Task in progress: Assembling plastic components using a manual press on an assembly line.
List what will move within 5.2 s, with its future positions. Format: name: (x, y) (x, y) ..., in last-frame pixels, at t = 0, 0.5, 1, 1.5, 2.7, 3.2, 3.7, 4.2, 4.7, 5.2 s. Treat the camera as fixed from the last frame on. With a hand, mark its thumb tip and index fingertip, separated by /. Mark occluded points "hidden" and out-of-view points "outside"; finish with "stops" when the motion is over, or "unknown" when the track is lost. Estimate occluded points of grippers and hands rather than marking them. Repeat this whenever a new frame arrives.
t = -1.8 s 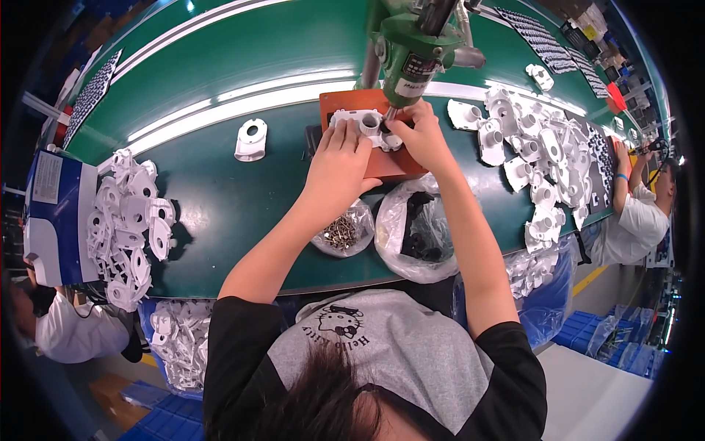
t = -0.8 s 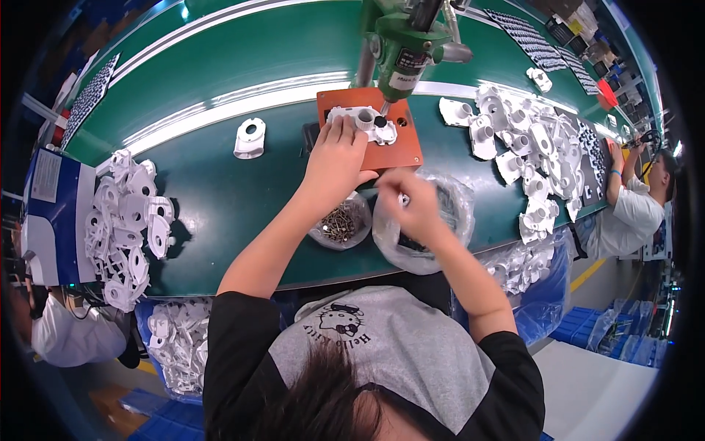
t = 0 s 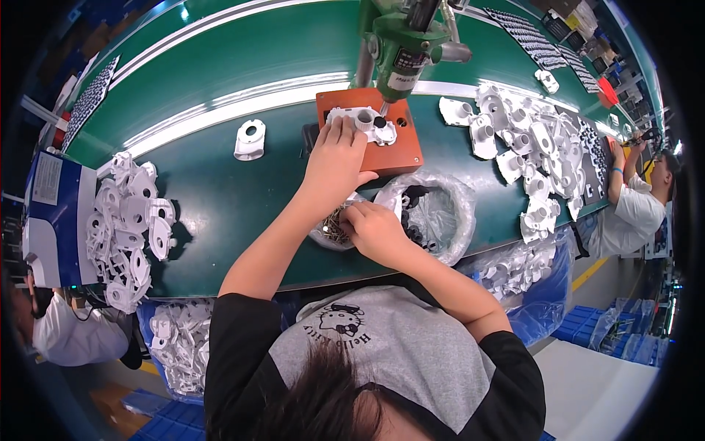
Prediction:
small metal pin: hidden hidden (365, 201) (389, 113) (384, 117) stops
right hand: (345, 227)/(348, 220) (344, 223)/(350, 216) (370, 208)/(369, 201) (393, 115)/(392, 112) (391, 123)/(389, 119) stops

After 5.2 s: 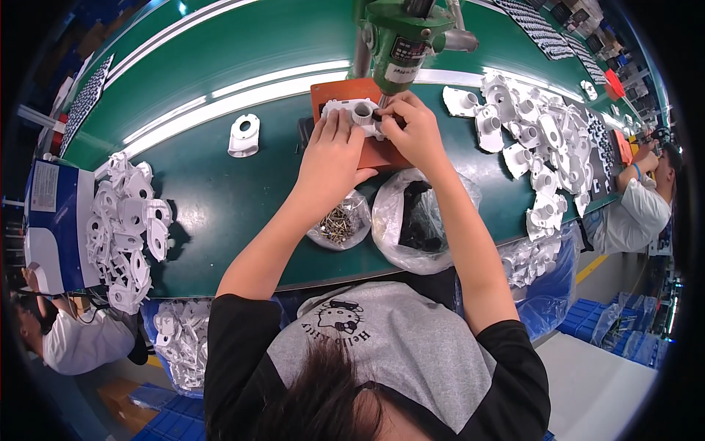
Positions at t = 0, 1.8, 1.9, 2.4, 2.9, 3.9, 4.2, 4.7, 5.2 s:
metal press lever with red knob: (455, 13) (455, 13) (455, 13) (455, 13) (455, 13) (473, 4) (567, 68) (489, 129) outside
left hand: (367, 170)/(354, 127) (367, 170)/(354, 126) (366, 169)/(353, 126) (368, 168)/(356, 125) (368, 170)/(355, 126) (365, 172)/(351, 129) (367, 173)/(354, 126) (360, 169)/(339, 113) (357, 114)/(360, 78)

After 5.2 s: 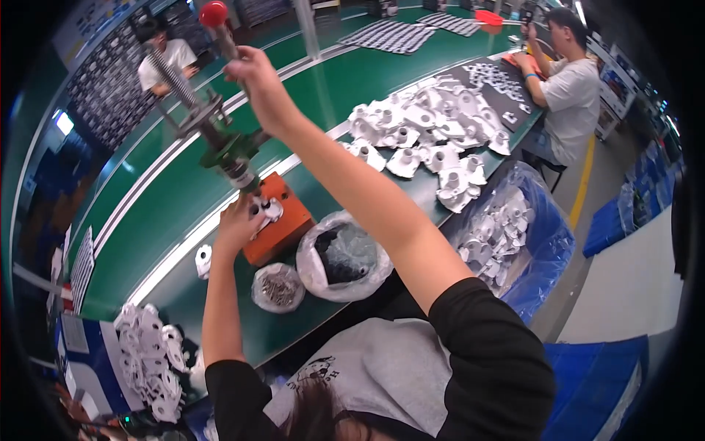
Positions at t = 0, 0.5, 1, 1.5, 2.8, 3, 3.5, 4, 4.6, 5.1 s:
white plastic housing with tube: (259, 213) (230, 248) (245, 252) (178, 182) stops
white plastic housing with tube: (369, 157) (369, 157) (369, 157) (360, 162) (317, 232) (309, 242) (309, 256) (315, 257) (326, 236) (253, 224)
white plastic plate with hole: hidden hidden hidden hidden (308, 241) (304, 254) (305, 270) (307, 267) hidden hidden
metal press lever with red knob: (231, 53) (242, 103) stops
small black plastic cap: (266, 204) (230, 231) (253, 235) hidden hidden hidden hidden hidden hidden hidden
left hand: (261, 213)/(252, 188) (249, 245)/(228, 224) (268, 255)/(252, 232) (199, 255)/(175, 250) (290, 247)/(295, 223) (313, 252)/(299, 229) (314, 259)/(307, 252) (316, 258)/(310, 254) (321, 257)/(318, 260) (231, 220)/(234, 230)
right hand: (236, 66)/(234, 55) (362, 173)/(363, 152) (363, 180)/(367, 151) (355, 180)/(372, 154) (321, 270)/(320, 213) (323, 272)/(309, 228) (322, 281)/(304, 236) (321, 280)/(311, 236) (333, 251)/(339, 211) (340, 280)/(338, 267)

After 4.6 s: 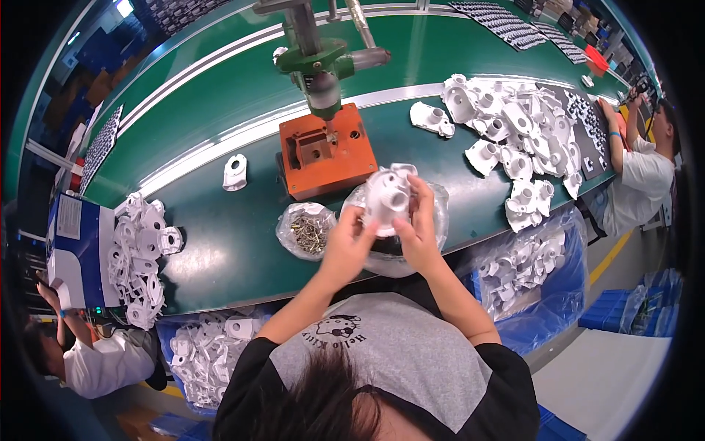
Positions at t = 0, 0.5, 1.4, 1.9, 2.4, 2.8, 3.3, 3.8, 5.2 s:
white plastic housing with tube: (390, 198) (304, 149) (316, 145) stops
small black plastic cap: hidden hidden hidden (378, 150) (341, 138) stops
left hand: (374, 217)/(367, 218) (280, 136)/(280, 148) (295, 142)/(289, 132) (340, 185)/(312, 139) stops
right hand: (390, 217)/(412, 176) (377, 245)/(380, 230) (382, 240)/(383, 236) (386, 152)/(382, 148) (347, 140)/(347, 134) (341, 152)/(338, 141) (314, 243)/(309, 234) (314, 237)/(314, 232) (323, 227)/(322, 220)

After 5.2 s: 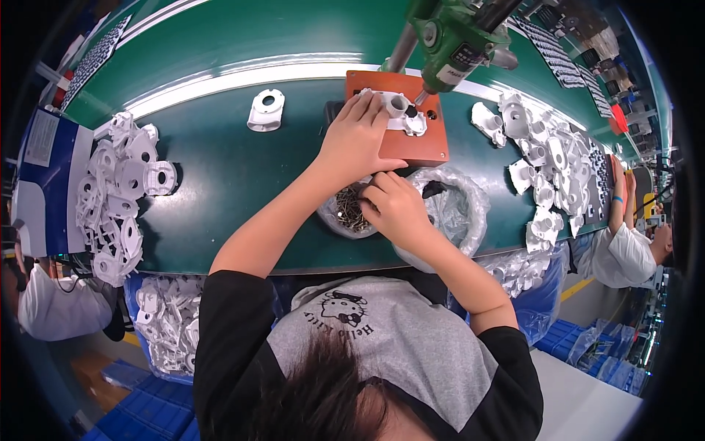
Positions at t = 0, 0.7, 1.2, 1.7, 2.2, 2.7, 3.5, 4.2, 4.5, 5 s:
white plastic housing with tube: (393, 111) (393, 111) (393, 111) (393, 111) (393, 111) (393, 111) (393, 111) (345, 95) (284, 59) (255, 66)
metal press lever with red knob: (512, 16) (512, 16) (512, 16) (512, 16) (531, 14) (553, 13) (590, 62) (503, 14) stops
small black plastic cap: (411, 111) (411, 111) (411, 111) (411, 111) (411, 111) (411, 111) (411, 111) (373, 99) hidden hidden
small metal pin: (360, 198) (423, 107) (416, 110) hidden hidden hidden hidden hidden hidden hidden
left hand: (398, 161)/(382, 107) (397, 161)/(381, 106) (397, 162)/(383, 105) (395, 162)/(383, 108) (397, 163)/(385, 116) (396, 163)/(384, 129) (356, 125)/(337, 106) (311, 75)/(307, 87) (269, 55)/(245, 51) (258, 90)/(249, 74)
right hand: (365, 202)/(368, 194) (430, 107)/(431, 102) (421, 112)/(421, 106) (418, 133)/(416, 114) outside unknown

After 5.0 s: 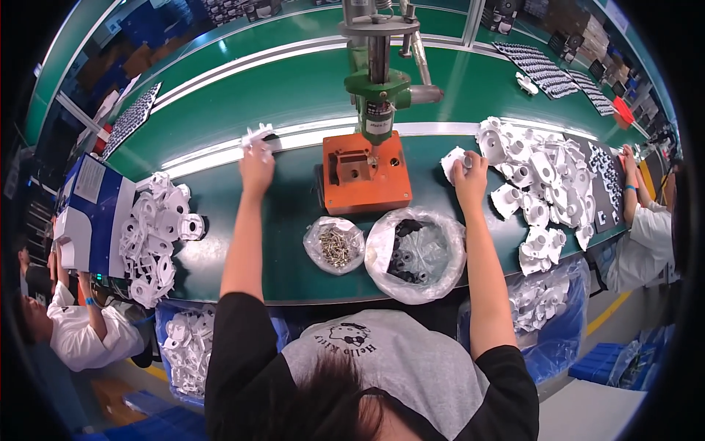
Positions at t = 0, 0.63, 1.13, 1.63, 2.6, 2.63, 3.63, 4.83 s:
white plastic housing with tube: (258, 140) (221, 131) stops
white plastic housing with tube: (455, 164) (465, 171) (459, 187) (374, 248) (381, 244) (381, 243) (387, 250) (360, 161)
white plastic plate with hole: hidden hidden (241, 219) (358, 255) (366, 251) (366, 250) (375, 258) hidden
left hand: (268, 158)/(260, 144) (240, 191)/(212, 178) (223, 205)/(239, 201) (349, 212)/(386, 220) (354, 217)/(374, 213) (354, 217)/(374, 213) (369, 223)/(385, 224) (342, 143)/(337, 149)
right hand: (458, 161)/(466, 153) (467, 169)/(475, 161) (464, 198)/(471, 179) (385, 263)/(378, 241) (386, 252)/(387, 229) (388, 251)/(389, 228) (389, 259)/(392, 234) (415, 263)/(417, 246)

